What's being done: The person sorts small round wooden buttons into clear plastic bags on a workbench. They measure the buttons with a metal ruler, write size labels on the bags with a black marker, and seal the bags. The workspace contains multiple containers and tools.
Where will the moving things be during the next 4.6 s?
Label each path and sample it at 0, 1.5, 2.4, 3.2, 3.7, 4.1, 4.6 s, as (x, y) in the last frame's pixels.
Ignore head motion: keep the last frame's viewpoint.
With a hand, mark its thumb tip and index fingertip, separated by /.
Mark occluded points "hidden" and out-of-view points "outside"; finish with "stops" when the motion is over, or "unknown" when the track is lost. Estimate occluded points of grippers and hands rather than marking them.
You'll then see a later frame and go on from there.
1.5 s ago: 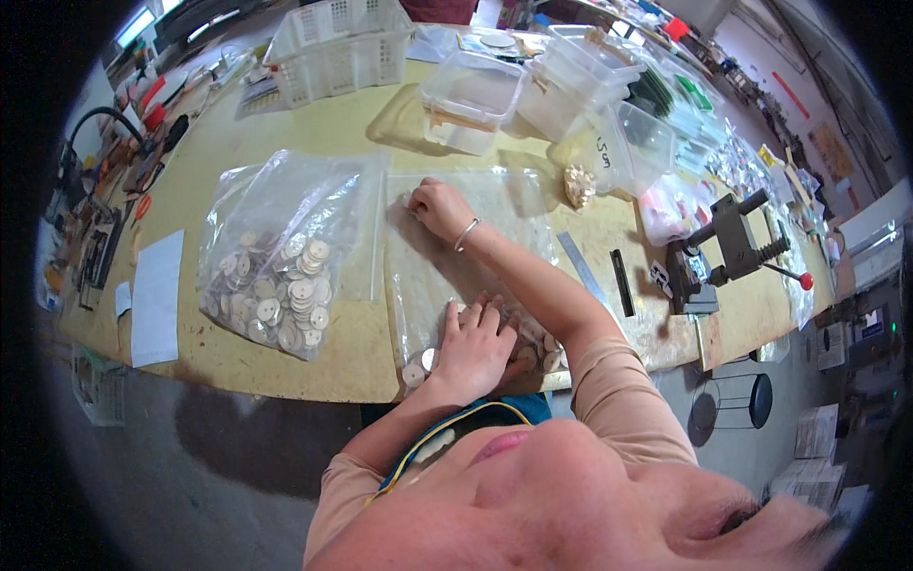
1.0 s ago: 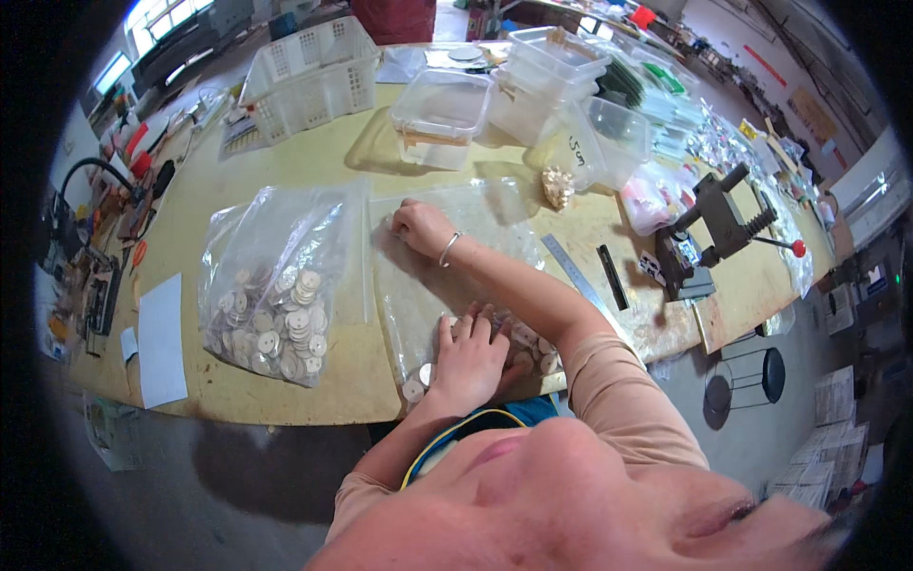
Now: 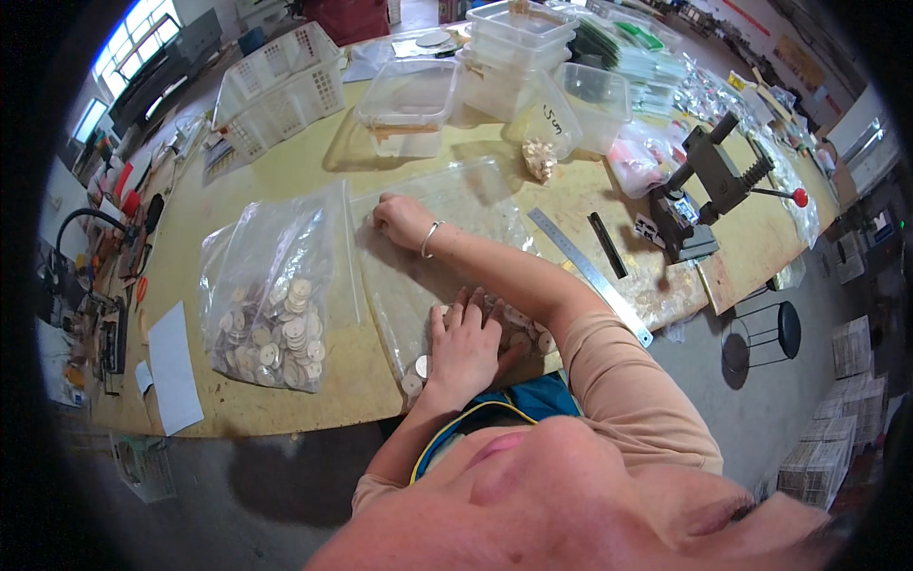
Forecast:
crumpled white label scrap: hidden hidden hidden (367, 212) (366, 205) (416, 244) hidden
right hand: (383, 225)/(379, 227) (383, 228)/(381, 229) (408, 199)/(401, 196) (390, 204)/(384, 205) (375, 205)/(370, 206) (440, 245)/(431, 242) (410, 233)/(402, 231)

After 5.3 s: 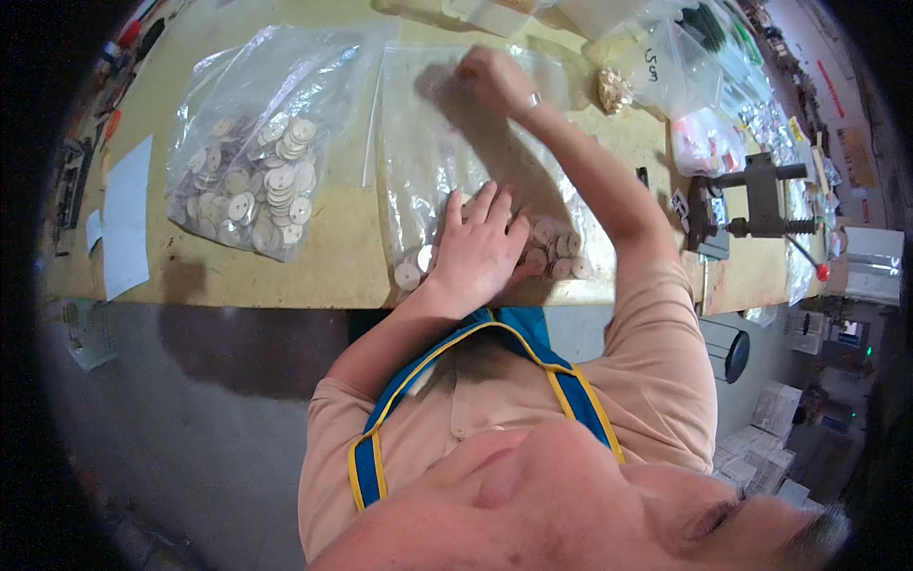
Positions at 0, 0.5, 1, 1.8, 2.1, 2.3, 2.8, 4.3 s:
large clear zip bag with a thin layer of wooden buttons: (482, 164) (482, 164) (482, 164) (482, 164) (482, 164) (482, 164) (486, 181) (509, 176)
black marker: (643, 180) (643, 180) (643, 180) (643, 180) (643, 180) (643, 180) (643, 180) (622, 203)
left hand: (529, 262)/(520, 213) (530, 261)/(521, 213) (528, 258)/(520, 209) (525, 260)/(520, 212) (523, 243)/(520, 192) (396, 179)/(366, 138) (420, 124)/(421, 122) (506, 221)/(501, 166)
right hand: (468, 77)/(460, 73) (513, 99)/(505, 97) (523, 92)/(519, 86) (516, 71)/(515, 67) (607, 118)/(601, 101) (573, 161)/(569, 138) (553, 228)/(552, 198) (614, 217)/(626, 196)

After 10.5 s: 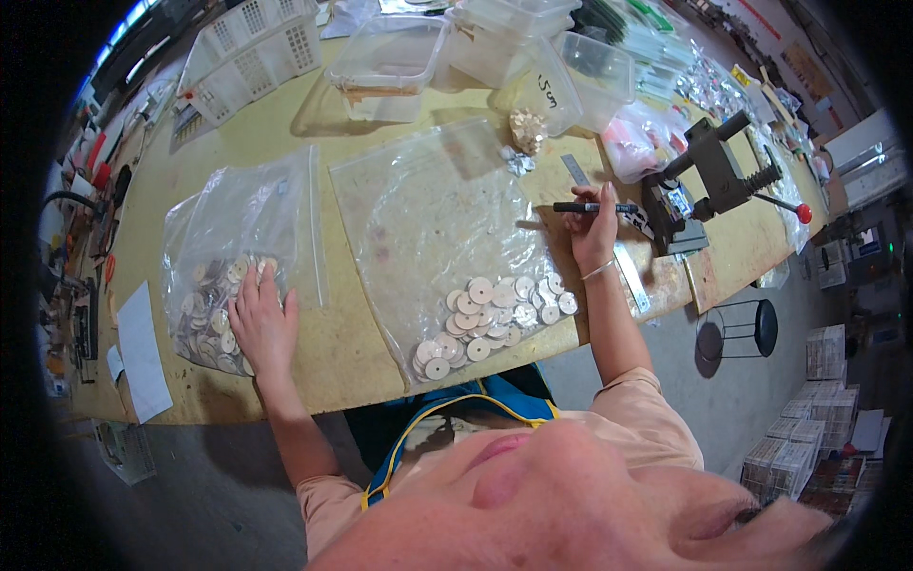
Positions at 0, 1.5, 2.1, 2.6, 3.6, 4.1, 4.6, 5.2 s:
black marker: (593, 207) (592, 205) (531, 277) (697, 231) (456, 258) (551, 216) (619, 98) (573, 165)
small bag of wooden cubes labeled 1.5cm: (536, 108) (536, 108) (536, 108) (536, 108) (536, 108) (536, 108) (555, 98) (441, 162)
left hand: (286, 296)/(265, 268) (284, 294)/(263, 263) (489, 316)/(469, 290) (409, 364)/(430, 389) (455, 310)/(474, 332) (463, 328)/(439, 286) (394, 285)/(389, 266) (441, 210)/(439, 186)
right hand: (610, 184)/(577, 191) (610, 183)/(579, 189) (508, 258)/(505, 280) (688, 211)/(677, 201) (458, 257)/(463, 261) (540, 183)/(550, 179) (605, 74)/(588, 89) (534, 146)/(526, 149)

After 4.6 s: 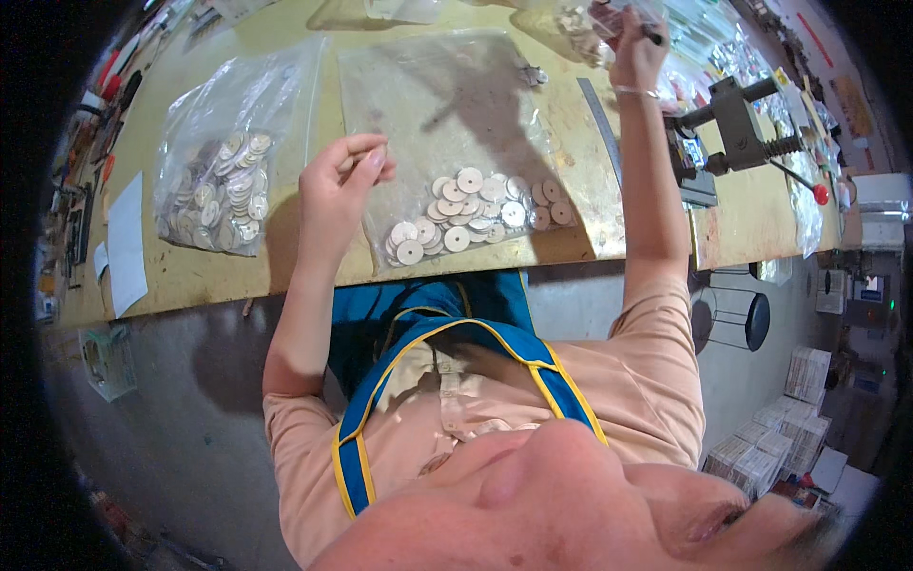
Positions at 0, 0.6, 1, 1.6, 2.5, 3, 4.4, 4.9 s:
black marker: (649, 33) (589, 71) (550, 83) (553, 100) (657, 218) (634, 179) (599, 244) (594, 245)
metal ruler: (602, 128) (602, 128) (602, 128) (602, 128) (602, 128) (629, 161) (518, 192) (519, 189)
small bag of wooden cubes labeled 1.5cm: (585, 26) (454, 57) (476, 54) (476, 73) (580, 102) stops
left hand: (380, 154)/(380, 139) (442, 84)/(446, 68) (425, 86)/(427, 69) (429, 102)/(435, 82) (439, 211)/(453, 183) (463, 247)/(478, 206) (464, 242)/(473, 196) (463, 244)/(473, 199)
right hand: (638, 8)/(619, 18) (550, 45)/(541, 47) (512, 58)/(517, 55) (518, 70)/(521, 69) (646, 168)/(655, 164) (650, 170)/(650, 154) (579, 237)/(591, 229) (575, 240)/(579, 224)

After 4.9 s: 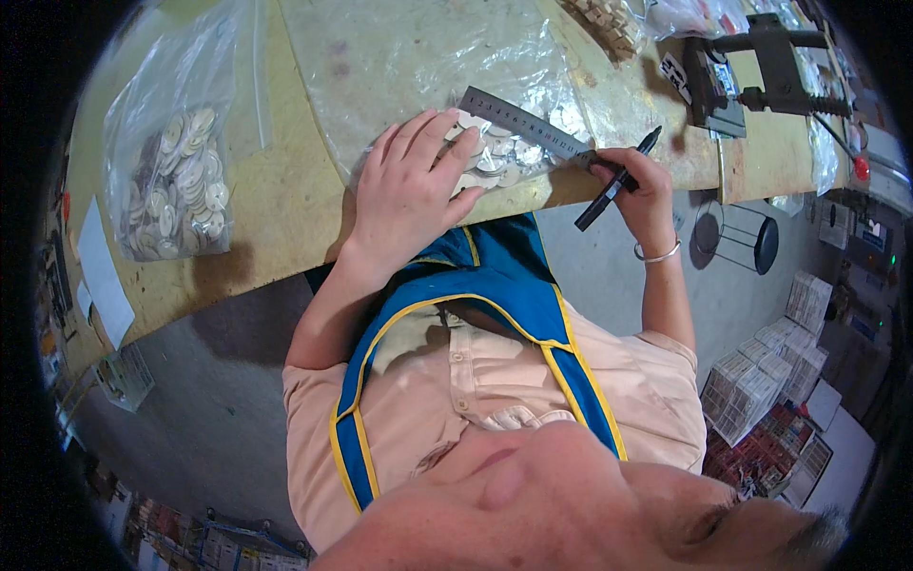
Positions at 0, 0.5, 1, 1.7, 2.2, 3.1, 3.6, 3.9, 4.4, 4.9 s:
black marker: (618, 178) (618, 184) (618, 186) (617, 187) (649, 141) (617, 182) (616, 186) (618, 183) (615, 184) (650, 81)
metal ruler: (542, 133) (541, 134) (541, 136) (540, 137) (604, 80) (542, 136) (543, 137) (543, 137) (542, 137) (591, 40)
right hand: (596, 171)/(601, 154) (595, 175)/(600, 160) (595, 179)/(601, 163) (593, 179)/(600, 164) (633, 124)/(642, 121) (592, 174)/(603, 164) (592, 177)/(602, 166) (593, 178)/(603, 166) (593, 177)/(603, 167) (647, 65)/(658, 64)

